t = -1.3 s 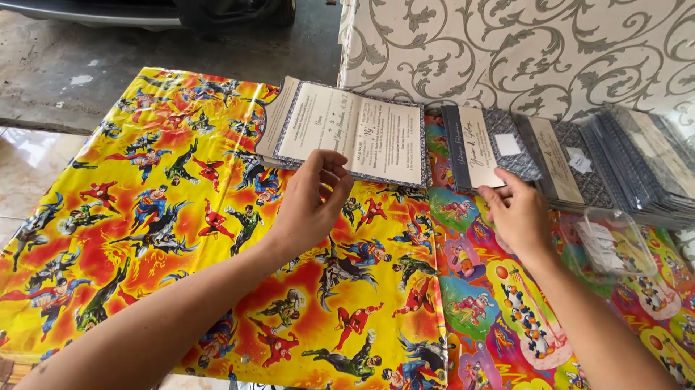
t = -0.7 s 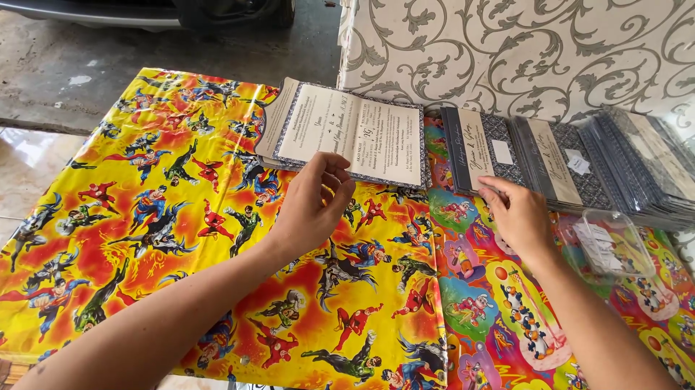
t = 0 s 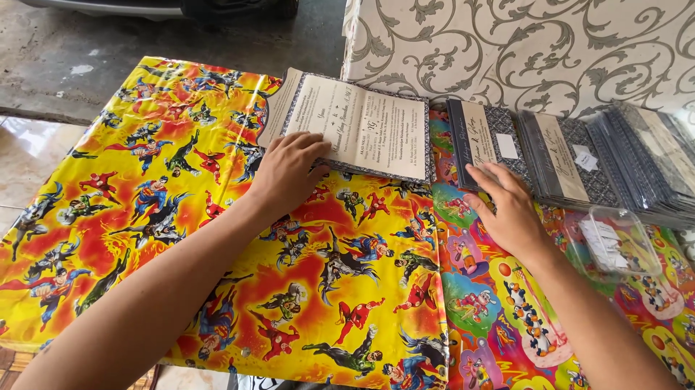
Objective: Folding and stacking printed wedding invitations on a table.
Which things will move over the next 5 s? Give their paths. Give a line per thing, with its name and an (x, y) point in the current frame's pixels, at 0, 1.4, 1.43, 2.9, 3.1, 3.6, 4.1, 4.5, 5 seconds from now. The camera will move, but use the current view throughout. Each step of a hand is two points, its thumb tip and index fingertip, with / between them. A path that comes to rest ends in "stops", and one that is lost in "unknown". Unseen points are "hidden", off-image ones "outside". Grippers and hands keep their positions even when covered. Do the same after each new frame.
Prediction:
navy and cream wedding invitation: (352, 125) (370, 167) (372, 168) (409, 159) (407, 148) (426, 162) (447, 166) (459, 158) (420, 183)
left hand: (326, 167)/(329, 150) (356, 199)/(315, 122) (360, 200)/(317, 124) (359, 174)/(348, 141) (355, 169)/(349, 143) (358, 163)/(363, 169) (371, 209)/(378, 201) (371, 191)/(349, 175) (409, 259)/(413, 250)
right hand: (467, 194)/(467, 165) (465, 200)/(460, 196) (466, 200)/(462, 196) (482, 195)/(492, 166) (477, 197)/(475, 185) (476, 200)/(464, 210) (468, 206)/(468, 200) (477, 202)/(474, 196) (436, 232)/(431, 252)

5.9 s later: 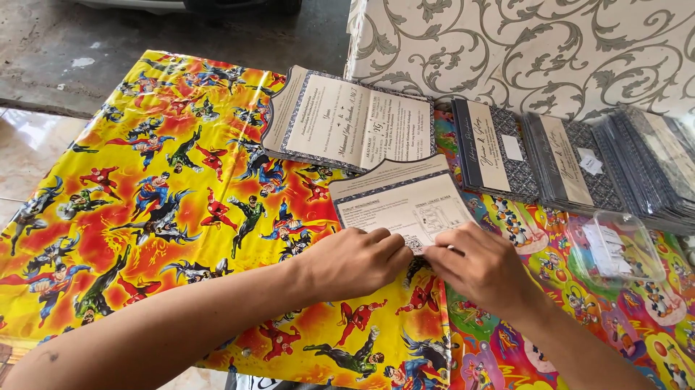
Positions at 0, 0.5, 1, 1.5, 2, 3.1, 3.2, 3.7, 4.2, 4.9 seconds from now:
navy and cream wedding invitation: (402, 206) (398, 195) (399, 209) (422, 225) (409, 248) (410, 258) (411, 259) (411, 260) stops
left hand: (401, 260)/(399, 253) (386, 246)/(381, 231) (390, 260)/(386, 247) (387, 262)/(366, 257) (372, 272)/(362, 258) (376, 241)/(376, 223) (383, 243)/(382, 221) (385, 244)/(381, 223) (378, 243)/(362, 214) (384, 248)/(382, 226)
right hand: (429, 258)/(428, 248) (500, 217)/(500, 207) (506, 258)/(469, 232) (444, 275)/(439, 269) (445, 250)/(443, 236) (418, 253)/(410, 231) (414, 257)/(409, 227) (411, 252)/(403, 221) (462, 228)/(469, 241) (418, 246)/(412, 233)

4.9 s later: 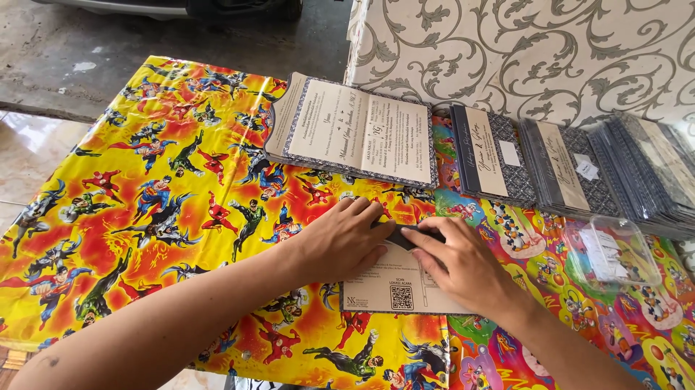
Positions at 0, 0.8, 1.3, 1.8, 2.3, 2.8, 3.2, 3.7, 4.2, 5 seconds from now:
navy and cream wedding invitation: (408, 269) (406, 299) (402, 293) (414, 286) (422, 297) (418, 291) (415, 286) (428, 269) (433, 301) (387, 307)
left hand: (383, 252)/(380, 231) (397, 272)/(383, 250) (393, 266)/(387, 240) (386, 245)/(378, 239) (394, 254)/(382, 251) (390, 249)/(380, 247) (390, 244)/(385, 243) (377, 227)/(371, 226) (392, 257)/(389, 259) (384, 255)/(378, 257)
right hand: (416, 250)/(410, 237) (411, 272)/(394, 242) (407, 262)/(404, 231) (426, 235)/(422, 235) (415, 246)/(416, 244) (412, 250)/(413, 243) (423, 237)/(422, 236) (438, 223)/(441, 225) (408, 251)/(410, 249) (419, 243)/(418, 247)

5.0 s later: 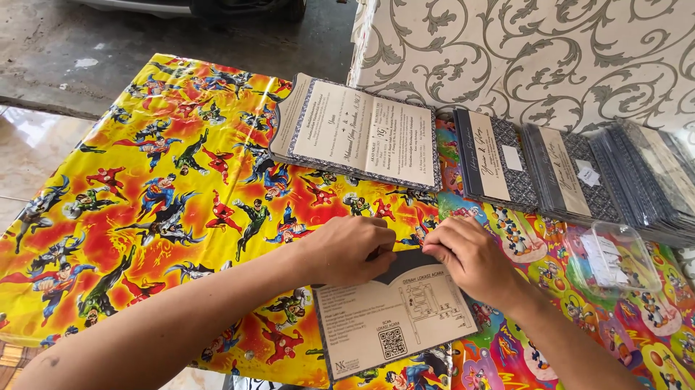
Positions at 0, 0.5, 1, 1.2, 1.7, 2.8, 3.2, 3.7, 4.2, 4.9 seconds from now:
navy and cream wedding invitation: (391, 309) (394, 264) (411, 240) (480, 203) (395, 235) (420, 278) (407, 256) (406, 217) (412, 145) (398, 187)
left hand: (389, 257)/(383, 259) (378, 215)/(370, 223) (379, 206)/(377, 217) (381, 197)/(380, 212) (384, 199)/(384, 222) (392, 237)/(389, 244) (375, 213)/(382, 215) (364, 189)/(365, 197) (358, 173)/(363, 172) (371, 190)/(377, 189)
right hand: (424, 245)/(422, 249) (481, 208)/(476, 204) (459, 244)/(453, 218) (498, 227)/(489, 217) (459, 240)/(468, 205) (439, 233)/(437, 234) (470, 207)/(471, 214) (474, 209)/(471, 206) (466, 217)/(457, 216) (454, 241)/(452, 260)

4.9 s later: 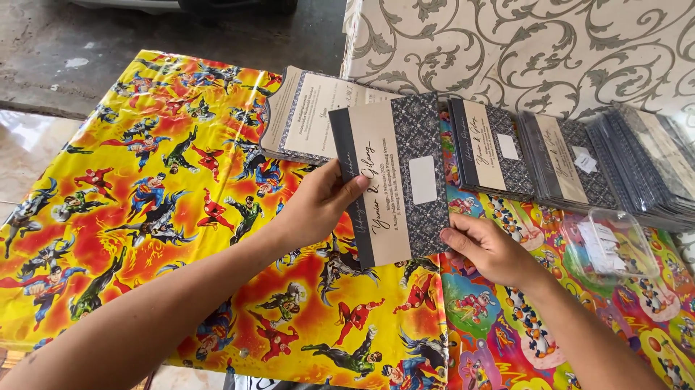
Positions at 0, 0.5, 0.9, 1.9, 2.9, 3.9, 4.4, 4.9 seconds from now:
navy and cream wedding invitation: (391, 180) (390, 184) (459, 131) (492, 149) (485, 148) stops
navy and cream wedding invitation: (320, 114) (320, 114) (320, 114) (320, 114) (320, 114) (320, 114) (320, 114) (346, 127)
left hand: (363, 183)/(369, 183) (369, 180)/(371, 183) (365, 194)/(363, 191) (317, 168)/(331, 150) (306, 167)/(330, 152) stops
right hand: (450, 233)/(448, 252) (450, 229)/(446, 242) (497, 189)/(495, 186) (524, 186)/(534, 165) (471, 191)/(455, 173) (469, 190)/(458, 179) (471, 186)/(475, 161) (465, 194)/(471, 165)

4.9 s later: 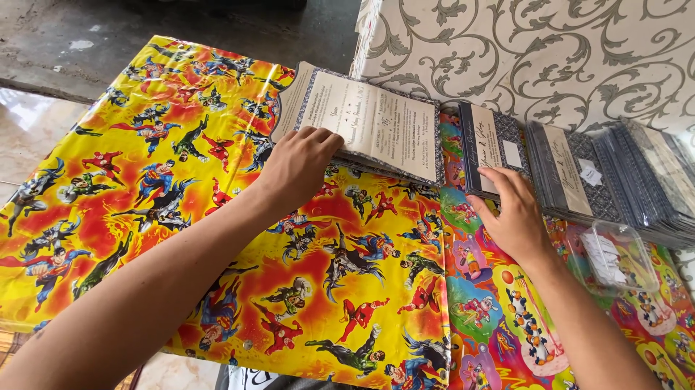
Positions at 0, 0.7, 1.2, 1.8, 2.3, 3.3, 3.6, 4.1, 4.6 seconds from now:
navy and cream wedding invitation: (362, 124) (438, 190) (454, 136) (422, 177) (385, 299) (368, 260) stops
left hand: (313, 162)/(337, 144) (347, 155)/(364, 153) (381, 176)/(363, 135) (375, 182)/(336, 114) (393, 232)/(391, 203) (398, 288)/(385, 213) (409, 281)/(377, 211) (410, 311)/(411, 247) (409, 324)/(437, 305)
right hand: (471, 199)/(480, 170) (481, 220)/(472, 188) (481, 204)/(477, 190) (496, 197)/(513, 175) (434, 236)/(422, 231) (420, 252)/(417, 214) (415, 318)/(411, 220) (416, 256)/(417, 212) (423, 247)/(416, 210)

